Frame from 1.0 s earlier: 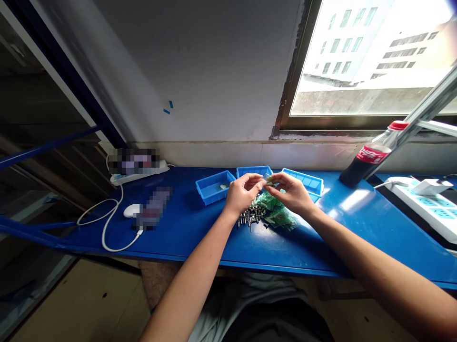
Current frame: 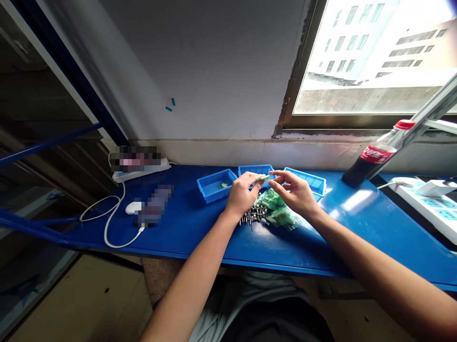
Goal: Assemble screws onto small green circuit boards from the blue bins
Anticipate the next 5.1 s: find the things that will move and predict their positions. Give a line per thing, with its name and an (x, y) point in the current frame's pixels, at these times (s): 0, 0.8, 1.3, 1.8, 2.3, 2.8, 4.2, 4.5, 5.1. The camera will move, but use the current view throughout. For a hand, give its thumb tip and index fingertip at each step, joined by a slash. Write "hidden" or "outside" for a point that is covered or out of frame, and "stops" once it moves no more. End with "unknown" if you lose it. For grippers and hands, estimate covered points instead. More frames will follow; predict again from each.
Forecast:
small green plastic bag: (261, 180) (263, 178) (265, 180) (268, 175) (266, 176) (267, 179) (226, 172) (222, 176) (216, 183)
left hand: (263, 182)/(268, 177) (265, 183)/(266, 178) (261, 183)/(262, 177) (270, 188)/(271, 182) (265, 181)/(266, 177) (261, 185)/(266, 184) (221, 173)/(226, 168) (218, 176)/(217, 183) (243, 176)/(243, 182)
right hand: (270, 185)/(269, 175) (268, 188)/(268, 181) (272, 183)/(271, 179) (275, 182)/(272, 185) (272, 183)/(271, 173) (276, 182)/(272, 185) (275, 178)/(273, 174) (273, 182)/(271, 179) (260, 215)/(261, 218)

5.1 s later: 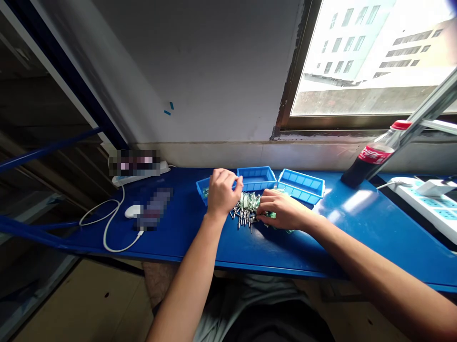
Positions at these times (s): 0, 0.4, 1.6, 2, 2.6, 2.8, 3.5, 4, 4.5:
left hand: (241, 179)/(242, 184) (263, 189)/(263, 195) (263, 191)/(269, 187) (263, 189)/(268, 184) (263, 191)/(267, 186) (262, 192)/(267, 188) (267, 190)/(270, 192) (263, 192)/(267, 188) (268, 190)/(268, 198)
right hand: (259, 218)/(260, 220) (262, 217)/(258, 220) (267, 192)/(268, 188) stops

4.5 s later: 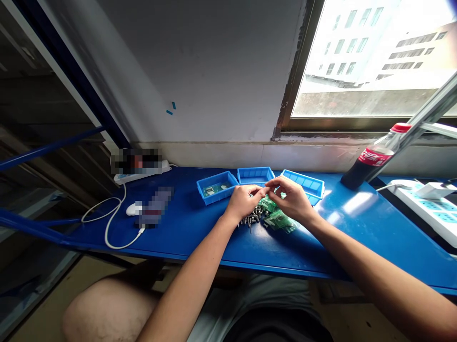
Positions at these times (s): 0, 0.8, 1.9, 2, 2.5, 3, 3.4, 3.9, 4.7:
small metal screw: (266, 189) (264, 188) (266, 185) (265, 185) (260, 180) (265, 185) (271, 175) (270, 181) (265, 182)
left hand: (268, 190)/(267, 198) (263, 193)/(268, 190) (264, 189)/(266, 185) (264, 189)/(266, 185) (265, 182)/(260, 182) (267, 186)/(270, 188) (270, 204)/(270, 195) (270, 206)/(271, 194) (260, 187)/(262, 187)
right hand: (268, 191)/(267, 189) (266, 192)/(267, 188) (268, 188)/(271, 181) (268, 188)/(270, 182) (269, 188)/(268, 180) (269, 188)/(267, 184) (273, 180)/(269, 176) (272, 185)/(267, 181) (271, 186)/(266, 183)

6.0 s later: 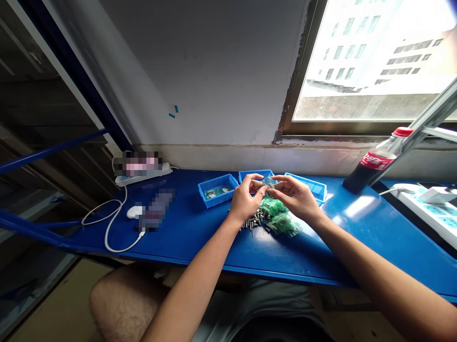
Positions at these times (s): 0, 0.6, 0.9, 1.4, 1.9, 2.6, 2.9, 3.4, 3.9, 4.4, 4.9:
left hand: (267, 189)/(264, 180) (270, 192)/(273, 184) (267, 187)/(269, 184) (266, 189)/(269, 185) (265, 188)/(268, 183) (273, 194)/(272, 184) (266, 187)/(266, 180) (273, 194)/(271, 182) (267, 188)/(265, 178) (270, 192)/(269, 186) (267, 188)/(263, 182)
right hand: (271, 193)/(271, 181) (279, 184)/(273, 179) (273, 189)/(272, 188) (275, 187)/(275, 186) (275, 185)/(273, 183) (273, 189)/(270, 189) (274, 187)/(273, 181) (274, 187)/(274, 186) (272, 191)/(272, 186) (274, 187)/(271, 186) (275, 187)/(274, 187)

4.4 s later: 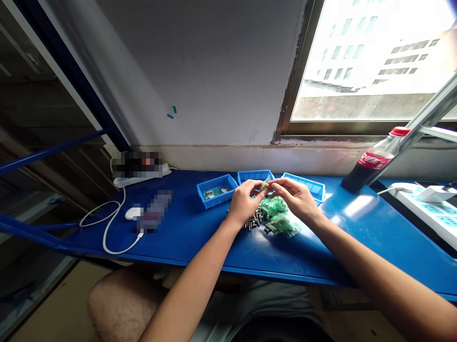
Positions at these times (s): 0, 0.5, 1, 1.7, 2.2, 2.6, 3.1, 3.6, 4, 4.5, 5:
small green plastic bag: (266, 182) (268, 181) (263, 182) (267, 186) (266, 185) (265, 185) (268, 185) (237, 176) (227, 183) (216, 192) (216, 192)
left hand: (269, 192)/(268, 186) (265, 188)/(262, 183) (265, 186)/(264, 183) (259, 189)/(263, 188) (271, 192)/(271, 187) (264, 188)/(262, 182) (258, 188)/(265, 186) (237, 179)/(238, 177) (227, 183)/(228, 190) (252, 187)/(255, 190) (260, 193)/(263, 197)
right hand: (273, 187)/(270, 186) (273, 187)/(273, 187) (272, 187)/(271, 183) (274, 188)/(272, 188) (276, 188)/(270, 188) (271, 189)/(270, 182) (278, 185)/(272, 185) (278, 187)/(271, 186) (268, 198)/(261, 197) (261, 210)/(255, 211) (259, 213)/(259, 219)

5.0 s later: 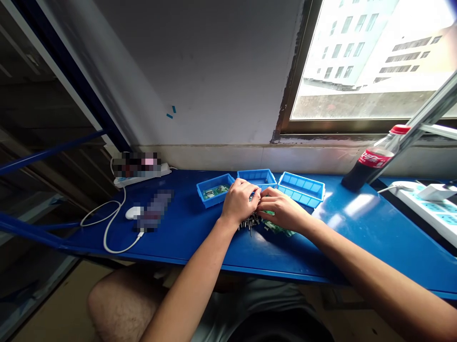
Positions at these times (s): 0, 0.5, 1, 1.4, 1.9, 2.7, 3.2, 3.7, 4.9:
left hand: (259, 192)/(262, 196) (260, 191)/(263, 196) (260, 191)/(262, 194) (259, 191)/(261, 194) (258, 190)/(260, 193) (266, 189)/(269, 196) (269, 188)/(270, 193) (268, 192)/(266, 190) (265, 195)/(267, 192)
right hand: (258, 212)/(258, 218) (257, 211)/(258, 217) (255, 214)/(255, 217) (257, 212)/(257, 218) (257, 213)/(259, 220) (270, 191)/(270, 191) (270, 195)/(268, 196) (267, 191)/(268, 190) (267, 193)/(266, 192)

